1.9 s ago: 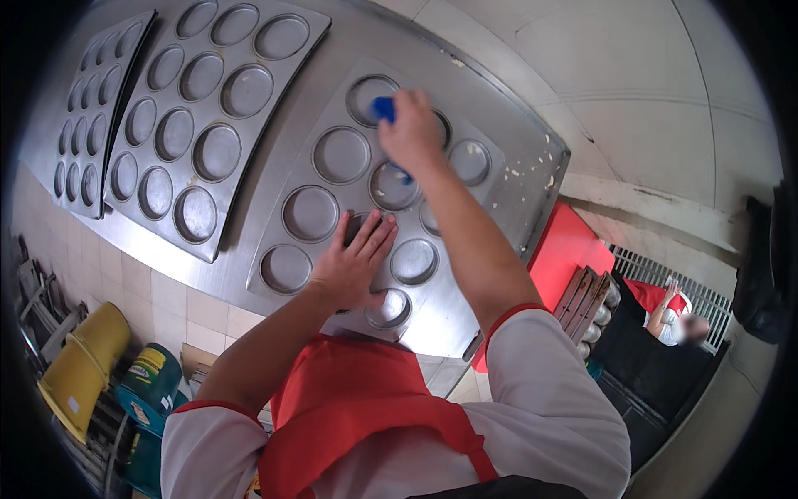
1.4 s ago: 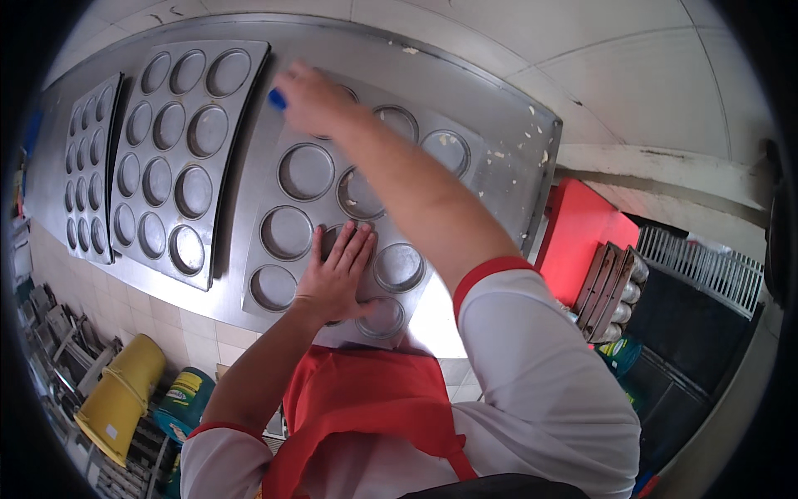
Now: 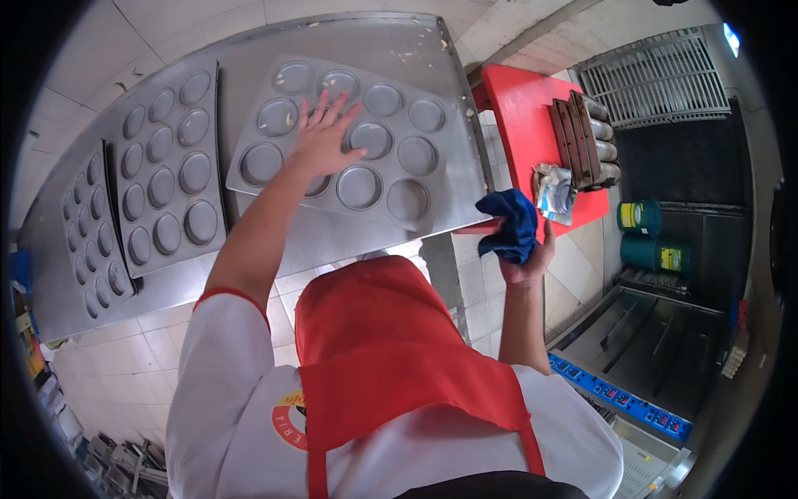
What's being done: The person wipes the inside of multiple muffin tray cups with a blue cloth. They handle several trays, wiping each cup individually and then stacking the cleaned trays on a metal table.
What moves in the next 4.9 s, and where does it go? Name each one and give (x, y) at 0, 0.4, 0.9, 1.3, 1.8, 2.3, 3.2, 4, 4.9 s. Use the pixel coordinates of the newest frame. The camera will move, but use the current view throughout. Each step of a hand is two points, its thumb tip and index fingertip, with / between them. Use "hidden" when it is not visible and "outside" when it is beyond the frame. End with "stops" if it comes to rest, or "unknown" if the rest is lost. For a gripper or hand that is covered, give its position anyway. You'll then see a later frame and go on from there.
blue cloth: (509, 225) (408, 146) (394, 126) (426, 113) (418, 113) (408, 210) (440, 251) (406, 140) (394, 9)
metal muffin tray: (347, 143) (336, 159) (338, 162) (345, 162) (342, 158) (340, 156) (334, 157) (325, 18) (356, 47)
left hand: (366, 150)/(353, 103) (368, 180)/(345, 125) (368, 190)/(343, 130) (367, 190)/(341, 129) (362, 187)/(336, 126) (365, 176)/(337, 120) (313, 104)/(301, 91) outside (351, 23)/outside
right hand: (546, 212)/(517, 196) (410, 163)/(411, 143) (380, 133)/(377, 128) (426, 114)/(425, 106) (425, 125)/(423, 116) (403, 225)/(401, 213) (454, 225)/(437, 225) (420, 116)/(415, 117) (391, 15)/outside

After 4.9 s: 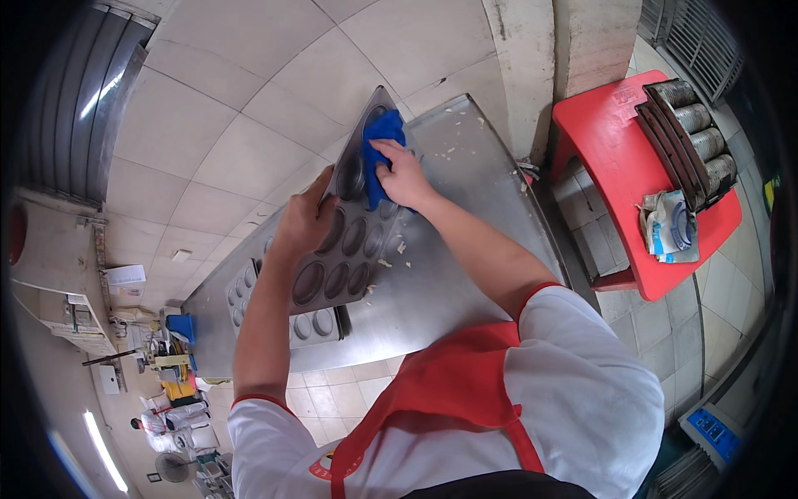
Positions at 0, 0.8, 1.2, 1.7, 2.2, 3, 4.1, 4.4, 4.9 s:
blue cloth: (380, 147) (412, 157) (418, 180) (438, 210) (383, 160) (366, 179) (381, 163) (339, 235) (477, 236)
metal muffin tray: (349, 212) (362, 211) (357, 204) (354, 191) (348, 191) (346, 185) (370, 155) (368, 158) (379, 167)
left hand: (333, 200)/(330, 167) (330, 201)/(339, 167) (316, 187)/(319, 159) (335, 158)/(332, 138) (332, 154)/(332, 138) (329, 151)/(328, 136) (329, 138)/(339, 130) (335, 125)/(345, 115) (331, 129)/(337, 119)
right hand: (379, 156)/(372, 137) (368, 161)/(374, 150) (439, 155)/(429, 143) (435, 201)/(426, 194) (359, 181)/(350, 155) (357, 141)/(358, 139) (339, 211)/(336, 184) (335, 208)/(334, 184) (459, 241)/(461, 216)

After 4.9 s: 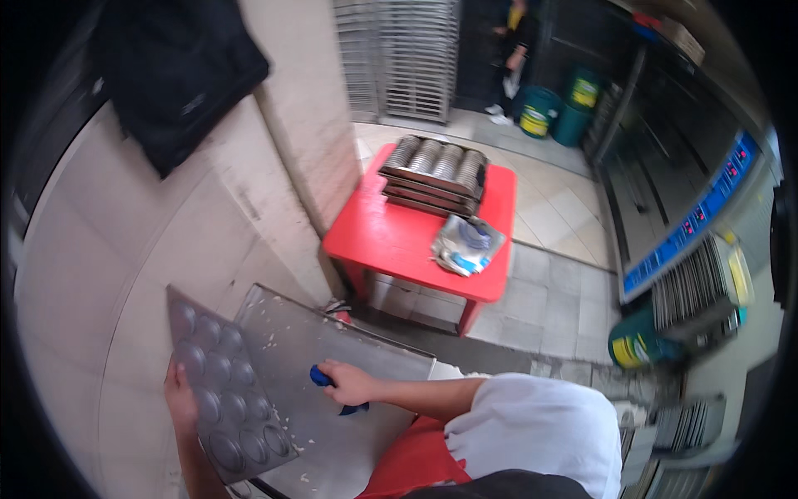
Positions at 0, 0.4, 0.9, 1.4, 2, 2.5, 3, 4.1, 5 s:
blue cloth: (332, 384) (341, 398) (340, 397) (340, 399) (343, 389) (342, 389) (343, 391) (341, 394) (348, 379)
metal muffin tray: (228, 387) (224, 389) (221, 396) (221, 404) (228, 393) (225, 393) (227, 396) (223, 397) (224, 366)
left hand: (175, 375)/(175, 365) (173, 383)/(172, 371) (175, 374)/(172, 361) (182, 405)/(173, 392) (206, 375)/(195, 370) (201, 375)/(193, 372) (202, 377)/(194, 375) (197, 381)/(184, 374) (213, 349)/(205, 344)
right hand: (323, 397)/(309, 380) (360, 408)/(338, 396) (353, 414)/(332, 403) (353, 420)/(332, 410) (354, 398)/(336, 388) (353, 398)/(335, 387) (354, 397)/(337, 387) (352, 402)/(334, 393) (362, 392)/(346, 379)

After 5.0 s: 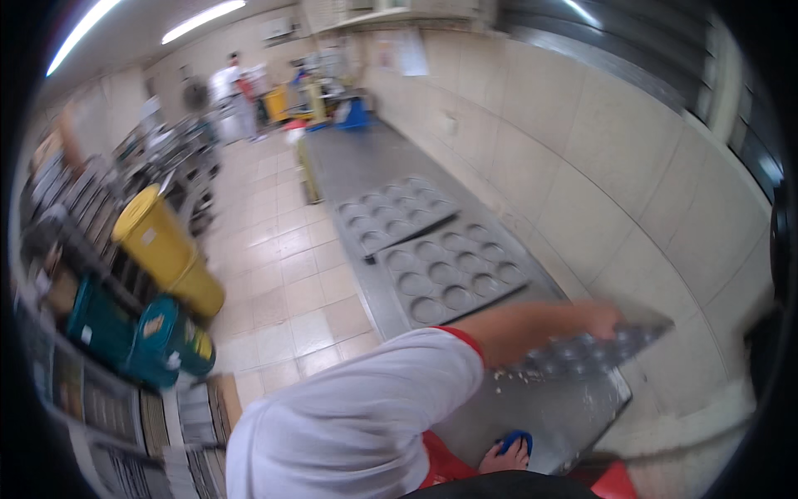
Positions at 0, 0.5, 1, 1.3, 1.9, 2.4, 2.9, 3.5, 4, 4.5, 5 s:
blue cloth: (515, 443) (499, 431) (492, 426) (505, 430) (510, 436) (546, 391) (583, 341) (513, 355) (509, 368) (510, 356) (485, 389)
metal muffin tray: (586, 347) (558, 330) (527, 327) (558, 335) (573, 341) (554, 335) (563, 331) (561, 329) (548, 332) (550, 329) (539, 325)
left hand: (606, 344)/(607, 333) (571, 298)/(573, 291) (553, 308)/(555, 300) (581, 323)/(579, 314) (589, 331)/(598, 320) (556, 303)/(584, 297) (555, 298)/(583, 290) (559, 309)/(584, 302) (563, 317)/(585, 303) (559, 312)/(581, 300) (546, 304)/(564, 291)
right hand: (497, 448)/(516, 441) (477, 430)/(498, 419) (469, 429)/(487, 419) (490, 438)/(508, 428) (492, 443)/(512, 434) (576, 374)/(577, 367) (576, 344)/(594, 334) (537, 346)/(536, 334) (520, 356)/(534, 347) (517, 352)/(540, 338) (511, 387)/(517, 375)

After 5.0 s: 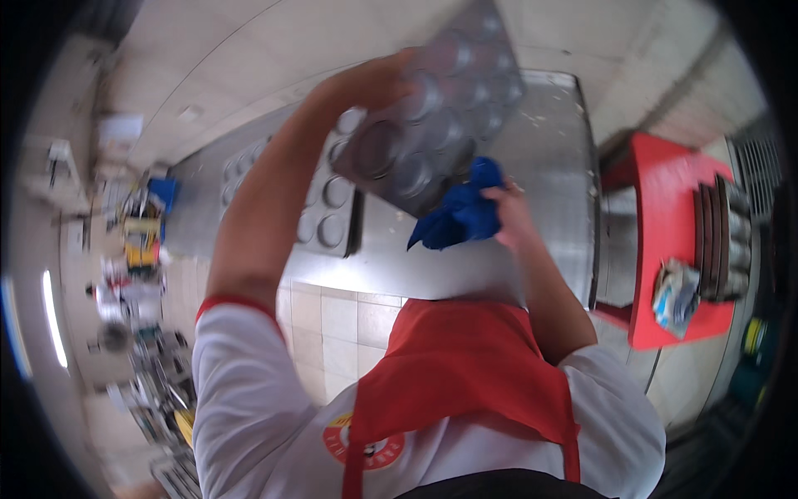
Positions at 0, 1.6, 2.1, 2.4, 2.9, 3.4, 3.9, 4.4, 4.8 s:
blue cloth: (461, 212) (512, 180) (503, 167) (506, 166) (521, 151) (515, 202) (462, 206) (455, 219) (487, 199)
metal muffin tray: (436, 112) (479, 120) (480, 113) (482, 116) (491, 114) (498, 94) (483, 95) stops
left hand: (418, 91)/(425, 59) (432, 108)/(439, 66) (421, 98)/(433, 59) (424, 99)/(433, 59) (436, 98)/(447, 59) (465, 65)/(475, 39) (462, 60)/(466, 31) (465, 58)/(471, 29) (473, 65)/(480, 34)
right hand: (481, 188)/(478, 169) (509, 148)/(505, 136) (487, 159)/(494, 126) (493, 137)/(489, 122) (510, 120)/(510, 103) (460, 209)/(462, 170) (442, 190)/(450, 162) (429, 194)/(447, 168) (462, 175)/(457, 146)

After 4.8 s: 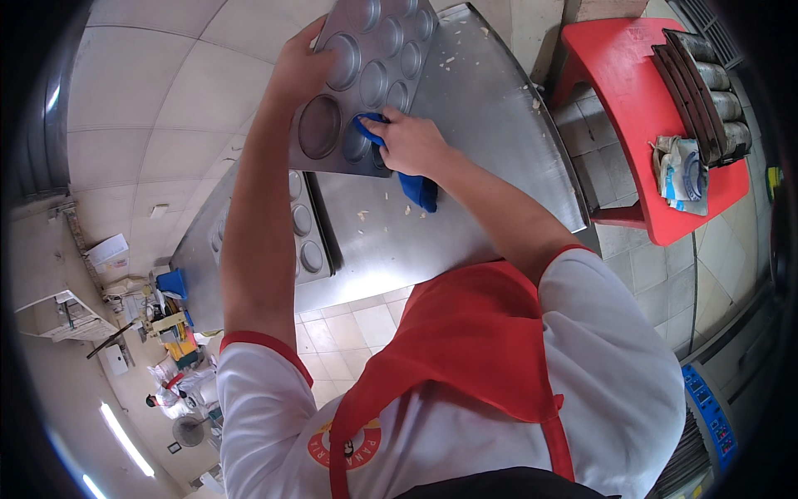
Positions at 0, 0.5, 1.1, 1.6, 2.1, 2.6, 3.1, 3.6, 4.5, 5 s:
blue cloth: (401, 168) (375, 180) (349, 109) (355, 196) (362, 128) (373, 151) (412, 126) (426, 155) stops
metal muffin tray: (368, 72) (372, 67) (370, 67) (370, 67) (369, 72) (373, 56) (372, 60) (345, 75) (240, 267) (231, 270)
left hand: (336, 55)/(333, 23) (336, 49)/(332, 19) (339, 46)/(337, 20) (337, 44)/(334, 21) (337, 44)/(333, 23) (343, 31)/(340, 18) (331, 53)/(338, 21) (276, 131)/(267, 86) (253, 338)/(250, 336) (265, 241)/(260, 235)
right hand: (388, 154)/(373, 130) (383, 144)/(372, 142) (355, 155)/(336, 113) (343, 172)/(329, 141) (344, 162)/(340, 119) (350, 101)/(349, 74) (416, 124)/(409, 106) (372, 55)/(392, 15) (259, 263)/(260, 261) (336, 228)/(332, 218)

